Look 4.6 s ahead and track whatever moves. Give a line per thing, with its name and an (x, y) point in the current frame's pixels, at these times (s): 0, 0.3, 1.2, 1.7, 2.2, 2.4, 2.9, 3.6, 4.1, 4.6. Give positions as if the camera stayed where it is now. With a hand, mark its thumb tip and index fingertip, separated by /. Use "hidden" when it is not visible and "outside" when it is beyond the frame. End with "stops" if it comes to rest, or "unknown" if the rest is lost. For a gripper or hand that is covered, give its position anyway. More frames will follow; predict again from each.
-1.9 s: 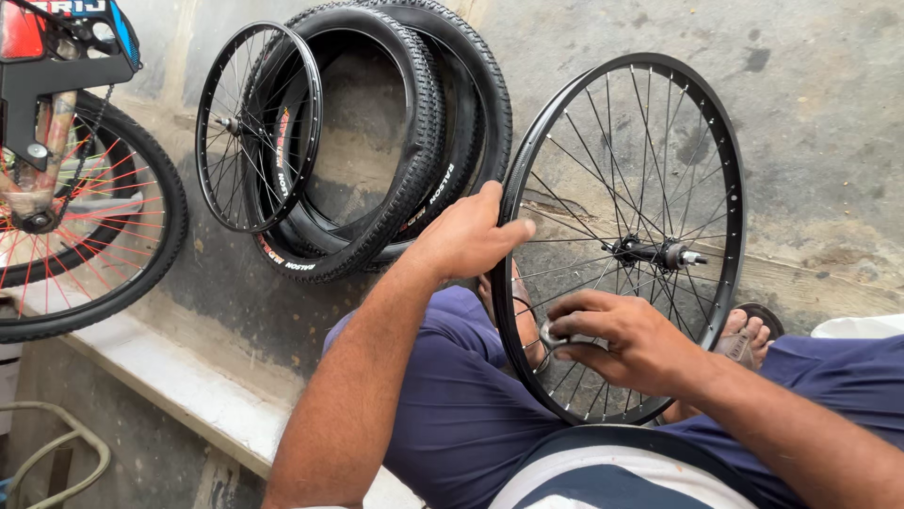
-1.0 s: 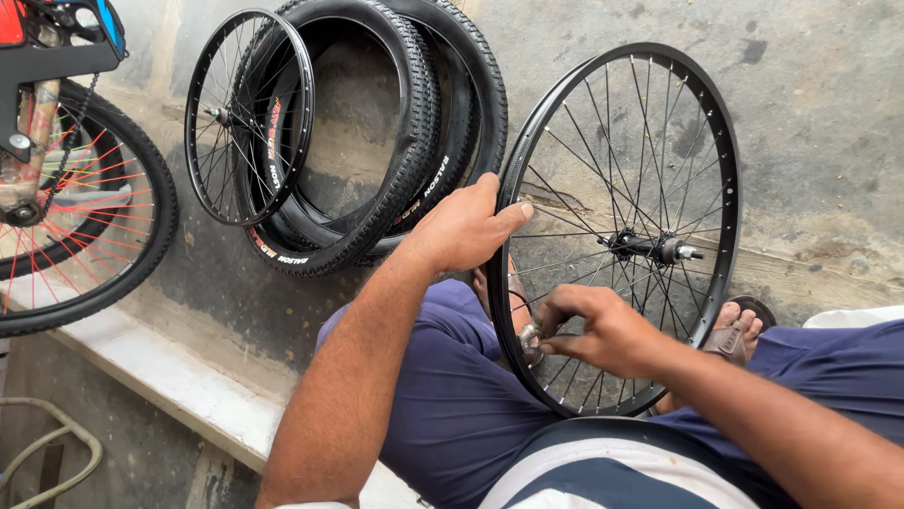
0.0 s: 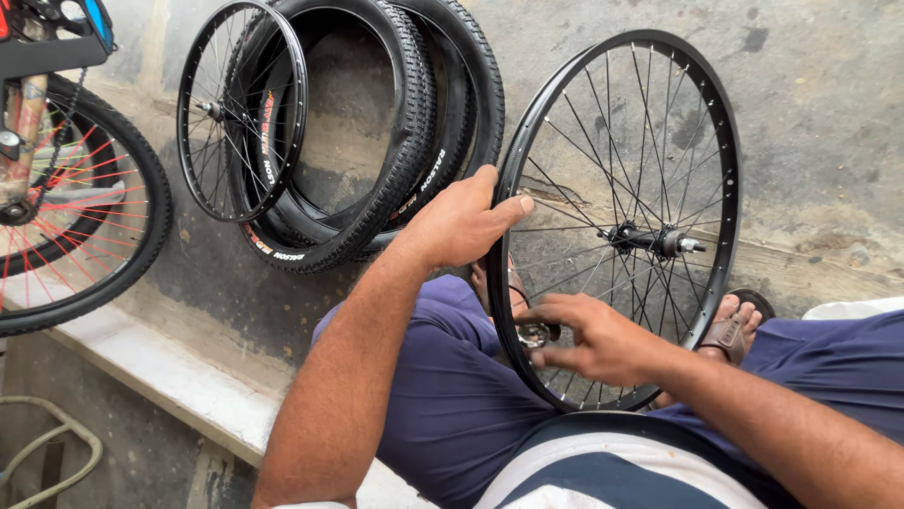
right hand: (530, 362)/(514, 319) (530, 354)/(521, 318) (538, 342)/(517, 317) (532, 351)/(529, 327) (530, 341)/(518, 312) (536, 358)/(516, 327) (543, 352)/(525, 318) (511, 336)/(516, 312) (527, 338)/(529, 326) (537, 357)/(513, 325)

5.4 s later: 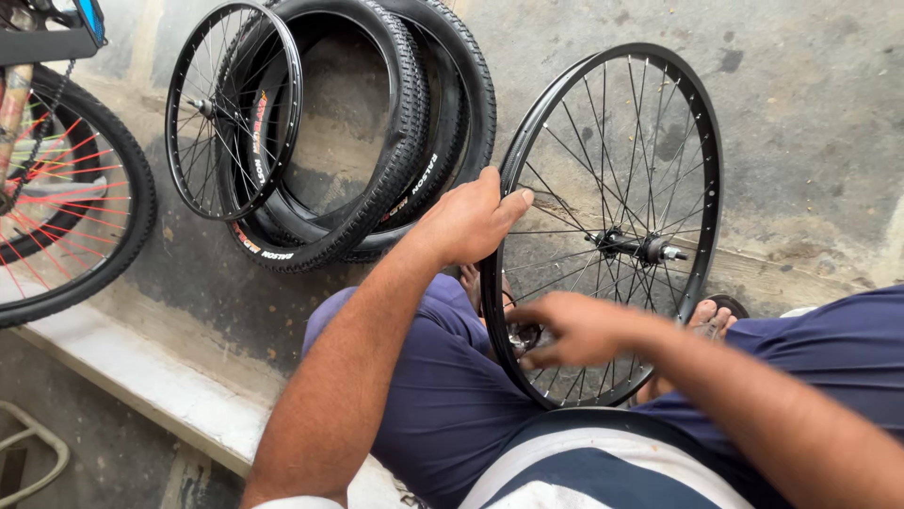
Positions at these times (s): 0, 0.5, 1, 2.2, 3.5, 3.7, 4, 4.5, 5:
small round metal spoke wrench: (524, 335) (516, 322) (529, 303) (508, 307) (522, 319) (521, 323) stops
left hand: (527, 193)/(491, 195) (524, 156)/(499, 142) (507, 200)/(471, 209) (506, 171)/(476, 201) (531, 174)/(499, 193) (529, 178)/(495, 196) (532, 175)/(495, 195) (525, 176)/(491, 193) (531, 180)/(496, 198)
right hand: (521, 353)/(503, 327) (514, 338)/(505, 316) (535, 330)/(529, 308) (490, 335)/(491, 300) (528, 330)/(512, 299) (522, 343)/(505, 314) (524, 342)/(520, 317) (513, 342)/(508, 305) (520, 337)/(502, 304)

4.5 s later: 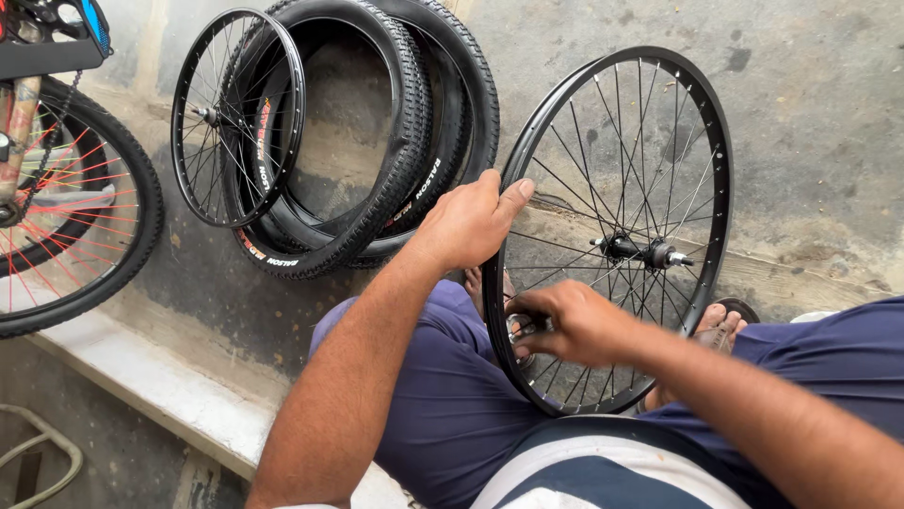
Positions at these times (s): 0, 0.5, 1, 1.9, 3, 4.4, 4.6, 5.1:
small round metal spoke wrench: (521, 327) (523, 332) (522, 337) (516, 327) (500, 306) (515, 311) (515, 325) (517, 325)
left hand: (529, 181)/(495, 198) (536, 185)/(501, 203) (537, 186)/(501, 202) (530, 175)/(496, 171) (496, 215)/(469, 223) (522, 185)/(486, 196) stops
right hand: (519, 348)/(514, 310) (526, 343)/(508, 310) (529, 352)/(519, 327) (520, 332)/(514, 317) (504, 314)/(498, 295) (510, 333)/(502, 296) (511, 341)/(514, 313) (512, 341)/(498, 306)

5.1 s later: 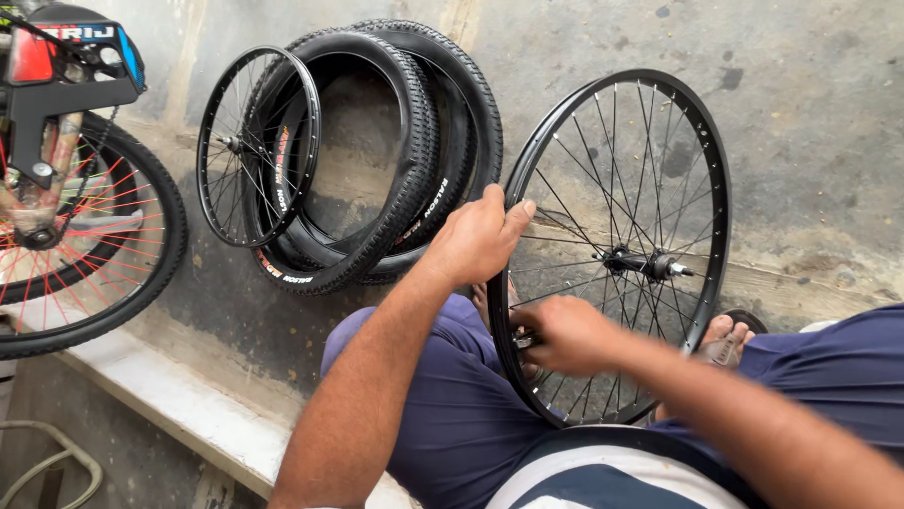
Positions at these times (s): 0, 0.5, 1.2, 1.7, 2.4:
left hand: (528, 203)/(494, 214) (528, 203)/(494, 215) (546, 201)/(511, 212) stops
right hand: (519, 354)/(505, 320) (520, 355)/(516, 328) (535, 356)/(536, 332) (533, 356)/(524, 332) (519, 360)/(500, 332)

